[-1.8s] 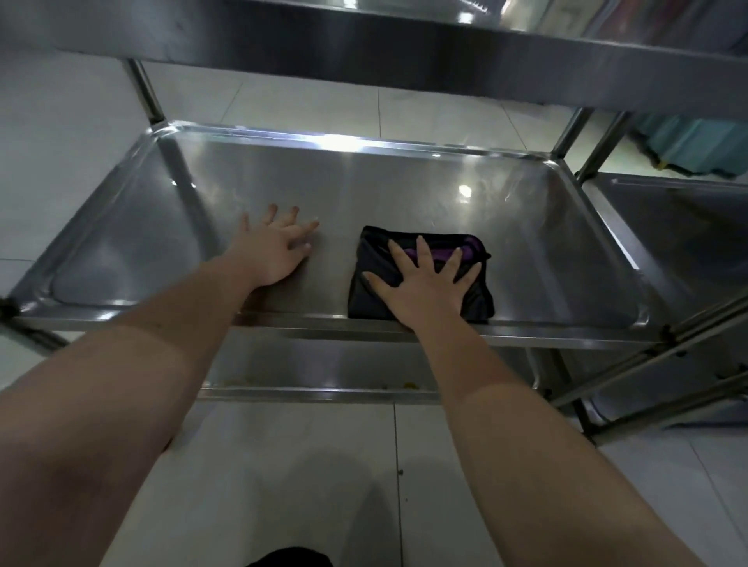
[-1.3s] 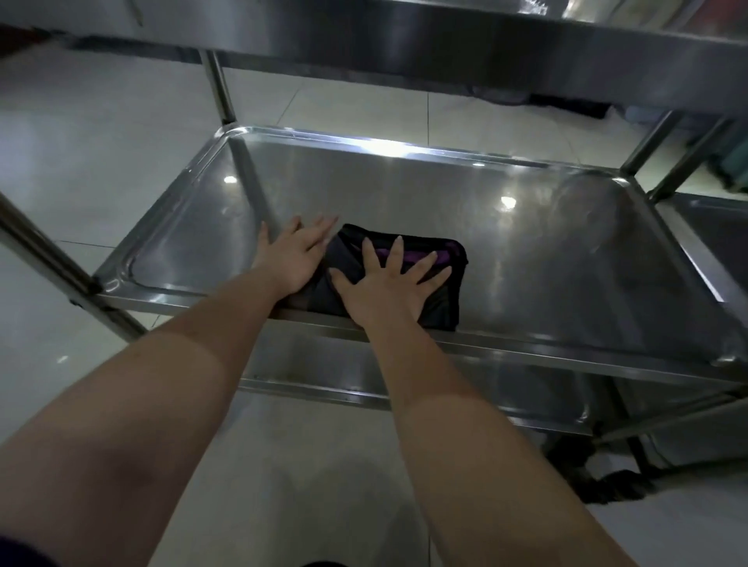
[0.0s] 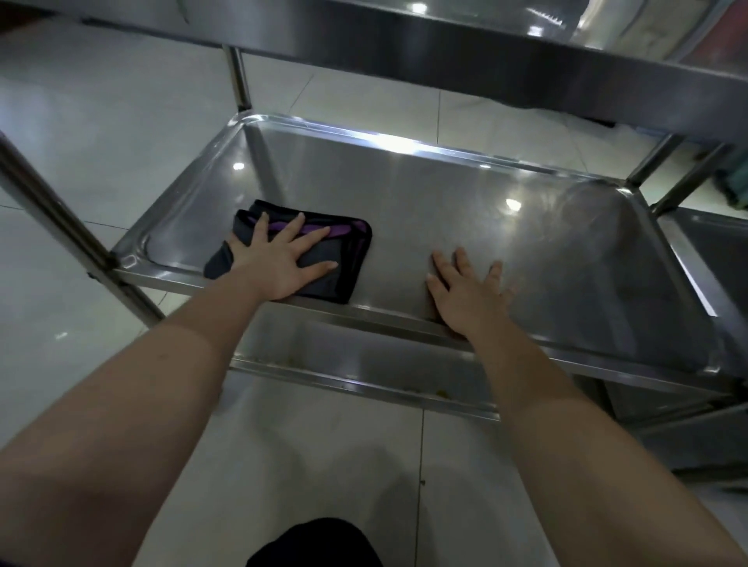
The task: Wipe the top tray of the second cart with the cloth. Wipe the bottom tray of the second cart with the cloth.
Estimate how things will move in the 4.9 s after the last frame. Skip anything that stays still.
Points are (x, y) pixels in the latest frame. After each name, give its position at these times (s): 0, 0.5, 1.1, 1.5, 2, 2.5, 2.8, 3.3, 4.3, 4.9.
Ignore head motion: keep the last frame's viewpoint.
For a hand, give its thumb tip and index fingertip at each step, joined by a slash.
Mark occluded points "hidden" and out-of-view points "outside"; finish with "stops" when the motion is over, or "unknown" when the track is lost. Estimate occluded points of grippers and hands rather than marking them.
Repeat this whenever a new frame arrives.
dark gray and purple cloth: (298, 253) (238, 241) (221, 237) (272, 227) (261, 252) (343, 272) (391, 278) (394, 275) (526, 441) (506, 418)
left hand: (335, 264)/(325, 224) (274, 251)/(265, 213) (256, 250)/(250, 209) (319, 240)/(306, 203) (303, 266)/(291, 224) (402, 288)/(381, 240) (430, 292)/(420, 247) (386, 312)/(384, 284) (518, 423)/(503, 403) (491, 390)/(493, 382)
right hand: (428, 271)/(438, 249) (332, 251)/(343, 222) (317, 267)/(326, 225) (316, 268)/(333, 226) (320, 274)/(334, 233) (435, 285)/(445, 253) (482, 264)/(478, 243) (423, 268)/(425, 272) (593, 446)/(580, 431) (539, 408)/(535, 403)

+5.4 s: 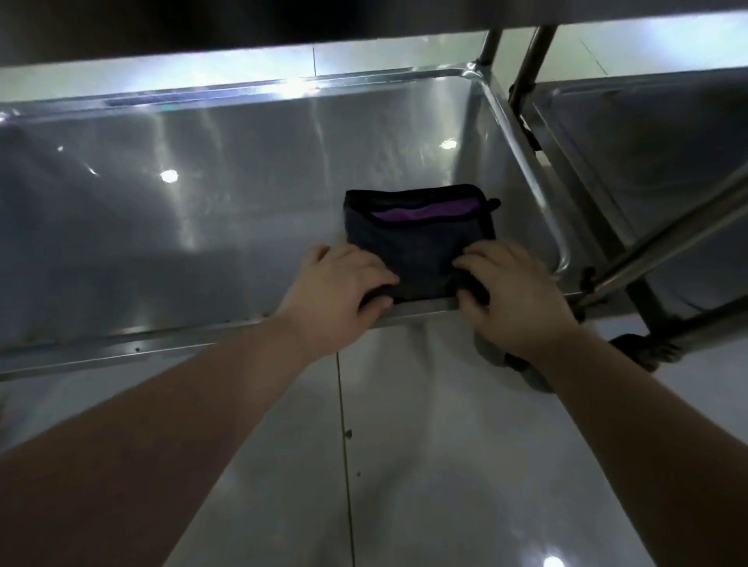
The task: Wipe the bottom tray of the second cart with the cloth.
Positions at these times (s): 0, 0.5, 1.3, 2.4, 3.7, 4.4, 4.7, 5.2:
dark gray and purple cloth: (418, 242) (454, 240) (471, 220) (385, 254) (399, 241) (391, 245) (383, 248) (255, 266)
left hand: (389, 292)/(394, 270) (306, 229)/(299, 194) (303, 227)/(301, 193) (230, 228)/(233, 193) (211, 235)/(211, 202) (195, 234)/(200, 201) (132, 250)/(131, 216) (119, 251)/(123, 217)
right hand: (466, 294)/(463, 272) (391, 252)/(411, 205) (407, 228)/(425, 187) (323, 267)/(339, 221) (351, 259)/(378, 209) (339, 266)/(362, 213) (329, 267)/(353, 214) (200, 291)/(229, 235)

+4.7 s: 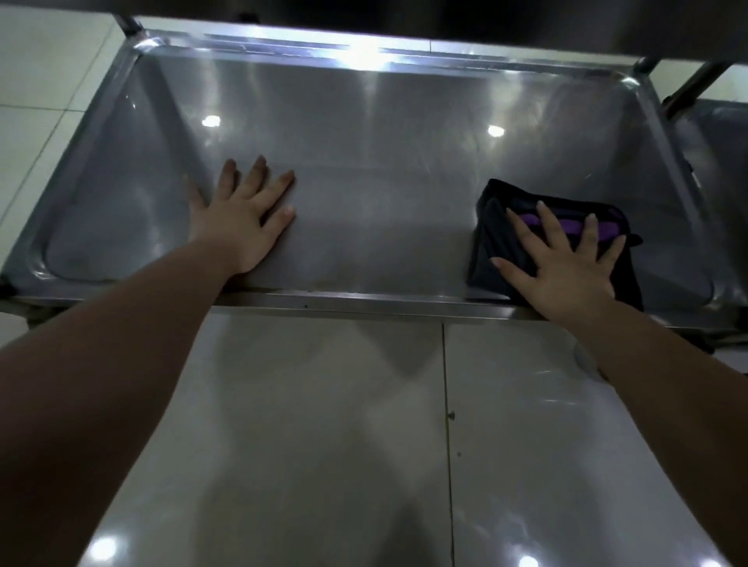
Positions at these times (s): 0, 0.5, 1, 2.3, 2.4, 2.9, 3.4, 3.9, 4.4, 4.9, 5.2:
dark gray and purple cloth: (554, 249) (422, 245) (344, 252) (339, 248) (313, 246) (293, 222) (255, 237) (184, 242) (156, 242) (127, 267) (119, 261)
left hand: (290, 206)/(287, 172) (279, 205)/(281, 171) (268, 207)/(276, 172) (265, 196)/(274, 166) (252, 181)/(258, 153) (344, 226)/(327, 179) (305, 257)/(292, 204) (232, 257)/(216, 203) (205, 260)/(195, 204) (186, 287)/(174, 228) (168, 269)/(150, 214)
right hand: (497, 259)/(515, 209) (368, 261)/(391, 208) (275, 269)/(294, 214) (269, 262)/(305, 210) (236, 265)/(268, 212) (363, 253)/(379, 211) (351, 259)/(370, 215) (291, 251)/(311, 208) (282, 262)/(307, 216) (257, 253)/(268, 210) (245, 266)/(259, 218)

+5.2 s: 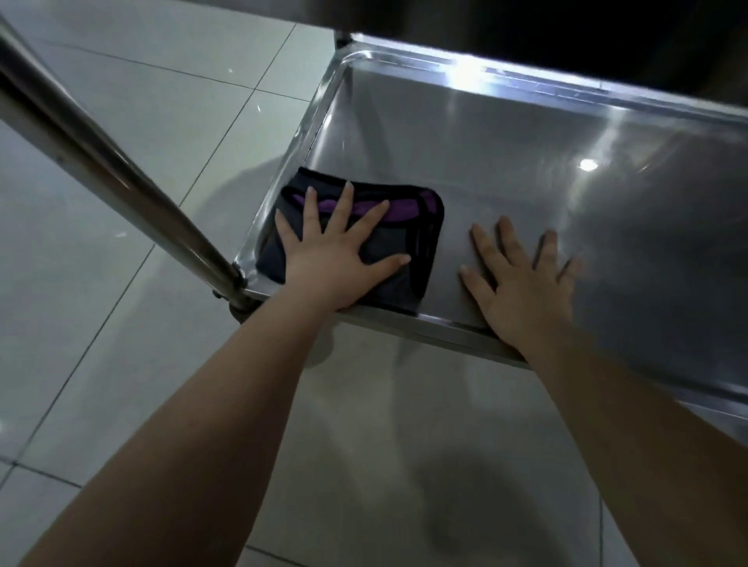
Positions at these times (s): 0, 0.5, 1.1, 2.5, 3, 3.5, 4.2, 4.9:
dark gray and purple cloth: (354, 240) (357, 195) (366, 157) (398, 247) (447, 257) (527, 284) (732, 322) outside
left hand: (406, 257)/(383, 200) (406, 221)/(390, 169) (414, 178)/(395, 134) (454, 275)/(424, 214) (496, 292)/(473, 228) (607, 329)/(573, 258) outside (731, 383)/(723, 338)
right hand: (465, 267)/(480, 223) (461, 263)/(477, 218) (461, 260)/(478, 217) (588, 302)/(604, 256) (586, 303)/(600, 257) (637, 310)/(636, 267) outside outside

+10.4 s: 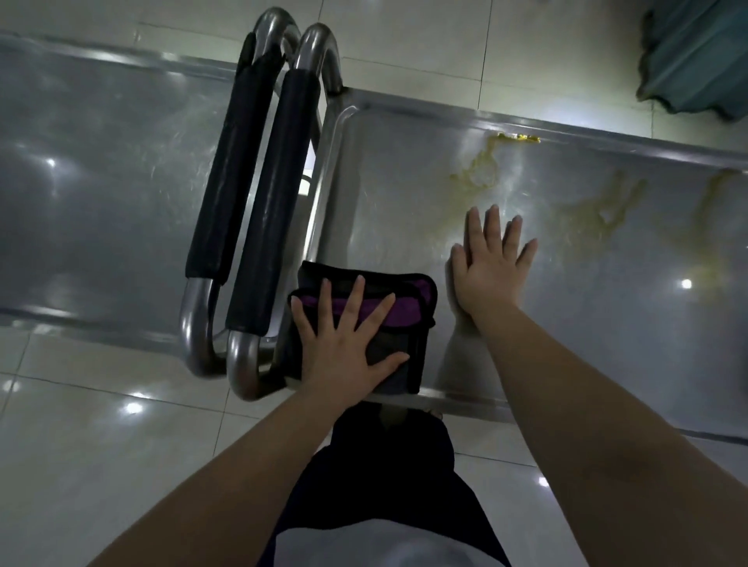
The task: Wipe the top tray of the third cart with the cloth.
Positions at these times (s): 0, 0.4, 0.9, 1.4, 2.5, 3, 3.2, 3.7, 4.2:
dark gray and purple cloth: (359, 327) (384, 194) (367, 305) (372, 288) (396, 309) (440, 142) (430, 186) (433, 196) (430, 261)
left hand: (404, 351)/(386, 294) (430, 201)/(409, 160) (405, 329)/(391, 276) (416, 307)/(397, 257) (435, 337)/(425, 280) (482, 157)/(465, 114) (471, 209)/(454, 162) (475, 214)/(457, 165) (471, 290)/(457, 237)
right hand: (462, 245)/(478, 213) (457, 250)/(474, 217) (456, 241)/(474, 206) (479, 207)/(500, 176) (498, 195)/(514, 159) (506, 195)/(515, 160) (504, 196)/(513, 162) (502, 201)/(511, 166) (507, 194)/(515, 161)

